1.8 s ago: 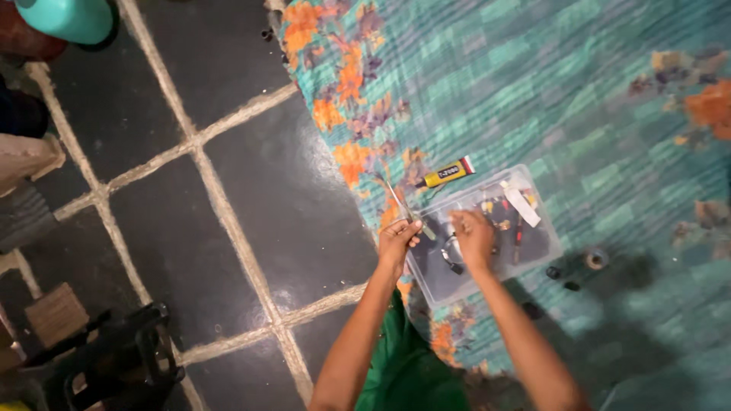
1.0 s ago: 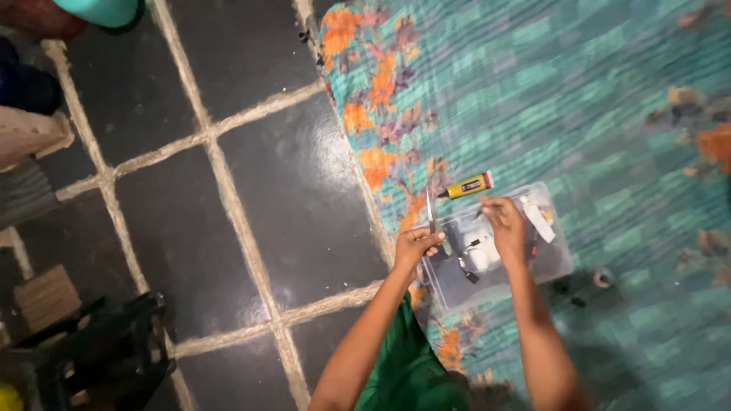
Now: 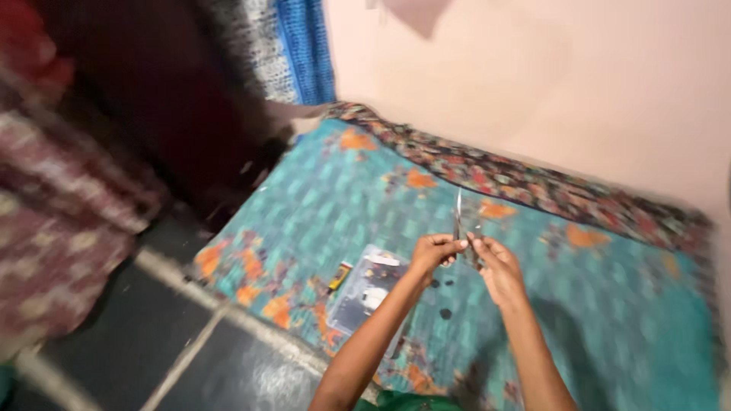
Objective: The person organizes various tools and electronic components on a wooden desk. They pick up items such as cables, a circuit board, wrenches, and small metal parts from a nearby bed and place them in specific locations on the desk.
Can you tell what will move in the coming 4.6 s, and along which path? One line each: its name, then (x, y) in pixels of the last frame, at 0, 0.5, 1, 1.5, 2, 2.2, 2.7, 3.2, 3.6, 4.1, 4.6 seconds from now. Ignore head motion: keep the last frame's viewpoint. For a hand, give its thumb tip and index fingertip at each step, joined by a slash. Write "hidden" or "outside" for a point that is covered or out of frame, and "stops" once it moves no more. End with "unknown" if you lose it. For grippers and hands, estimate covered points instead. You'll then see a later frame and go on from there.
straight metal tweezers: (458, 217) (678, 366) hidden hidden hidden hidden hidden hidden hidden hidden hidden
curved-tip metal tweezers: (476, 245) outside hidden hidden hidden hidden hidden hidden hidden hidden hidden
small green-handled screwdriver: (467, 249) outside hidden hidden hidden hidden hidden hidden hidden hidden hidden
left hand: (463, 243)/(461, 246) (651, 398)/(653, 398) outside unknown
right hand: (480, 243)/(472, 241) outside/(676, 407) outside unknown

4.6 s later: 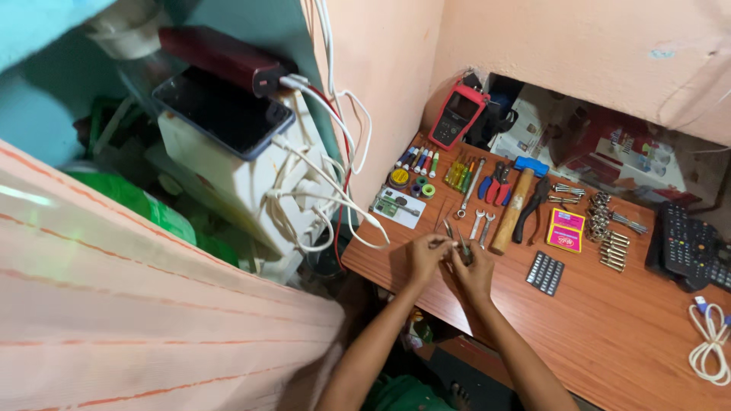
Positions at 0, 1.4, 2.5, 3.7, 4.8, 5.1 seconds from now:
curved-tip metal tweezers: (450, 234) (446, 205) (447, 209) hidden hidden hidden
small green-handled screwdriver: (465, 251) (468, 238) (443, 235) (481, 216) (470, 172) (475, 172)
left hand: (449, 244)/(449, 242) (449, 210)/(446, 201) (434, 246)/(430, 241) (479, 221)/(475, 213) (464, 183)/(463, 180) (468, 184)/(466, 180)
right hand: (453, 250)/(458, 245) (459, 238)/(461, 239) (442, 243)/(442, 229) (486, 206)/(485, 197) (469, 194)/(478, 161) (474, 197)/(483, 163)

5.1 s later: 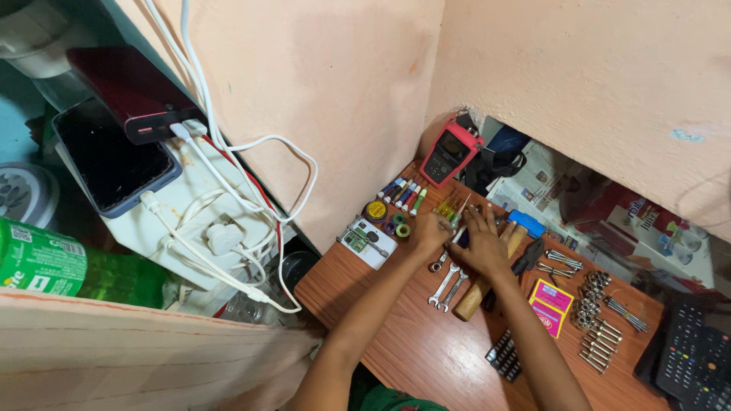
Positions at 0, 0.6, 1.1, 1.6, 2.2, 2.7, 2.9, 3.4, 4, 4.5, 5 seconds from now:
left hand: (448, 230)/(447, 226) (453, 232)/(454, 229) (426, 225)/(434, 222) (430, 234)/(439, 225) (430, 235)/(437, 227) (422, 232)/(430, 215) (417, 238)/(423, 222) (439, 260)/(423, 221) (397, 408)/(368, 367) outside outside
right hand: (450, 247)/(468, 211) (458, 251)/(475, 214) (446, 247)/(459, 223) (441, 246)/(459, 222) (442, 242)/(459, 221) (442, 244)/(460, 220) (442, 245)/(461, 218) (449, 261)/(482, 228) (403, 406)/(443, 366) outside outside

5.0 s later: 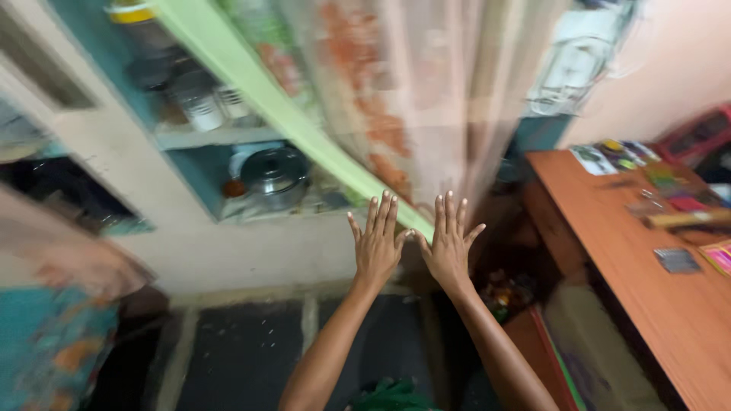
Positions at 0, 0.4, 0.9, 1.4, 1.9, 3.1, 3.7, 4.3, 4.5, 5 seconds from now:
left hand: (410, 231)/(393, 198) (209, 274)/(175, 250) outside outside outside outside outside outside outside outside
right hand: (415, 231)/(441, 198) (214, 274)/(221, 229) outside outside outside outside outside outside outside outside

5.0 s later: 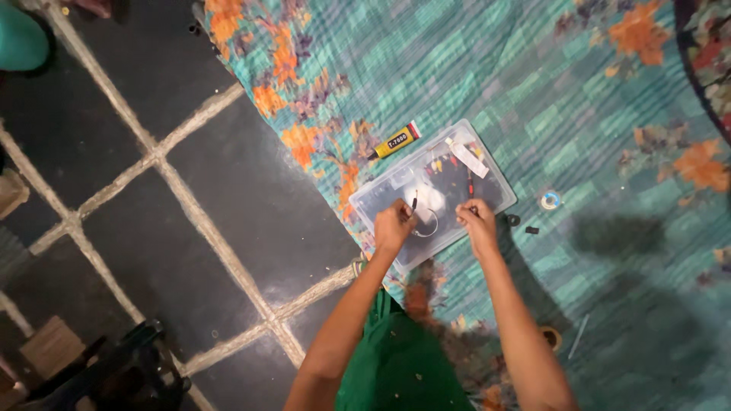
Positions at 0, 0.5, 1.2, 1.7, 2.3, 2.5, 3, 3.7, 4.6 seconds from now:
metal ring hose clamp: (424, 223) (351, 254) outside outside outside outside outside outside outside
short black USB cable: (412, 210) (340, 245) outside outside outside outside outside outside outside
left hand: (413, 217)/(407, 215) (339, 251)/(334, 241) outside outside outside outside outside outside outside
right hand: (458, 208)/(463, 206) (376, 249)/(372, 246) outside outside outside outside outside outside outside

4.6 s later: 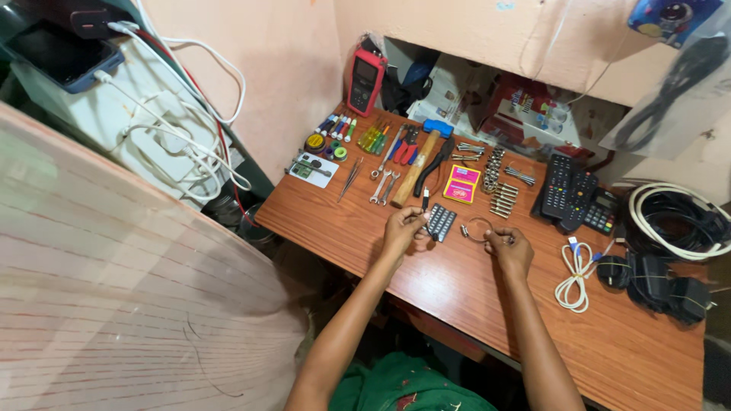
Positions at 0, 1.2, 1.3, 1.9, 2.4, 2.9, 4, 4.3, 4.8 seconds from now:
short black USB cable: (426, 212) (422, 195) (436, 186) (502, 216) (581, 223) (673, 216) (677, 219) (670, 235) (671, 235)
left hand: (427, 215)/(427, 214) (423, 191)/(425, 196) (431, 192)/(434, 195) (482, 231)/(494, 221) (563, 241)/(574, 232) (661, 244)/(675, 216) (674, 243)/(676, 229) (665, 249)/(669, 243) (657, 237)/(663, 231)
right hand: (488, 231)/(494, 231) (430, 182)/(430, 184) (443, 178)/(445, 181) (513, 207)/(510, 212) (589, 216)/(585, 219) (684, 205)/(679, 207) (682, 202)/(681, 205) (673, 228)/(673, 238) (681, 229)/(679, 240)

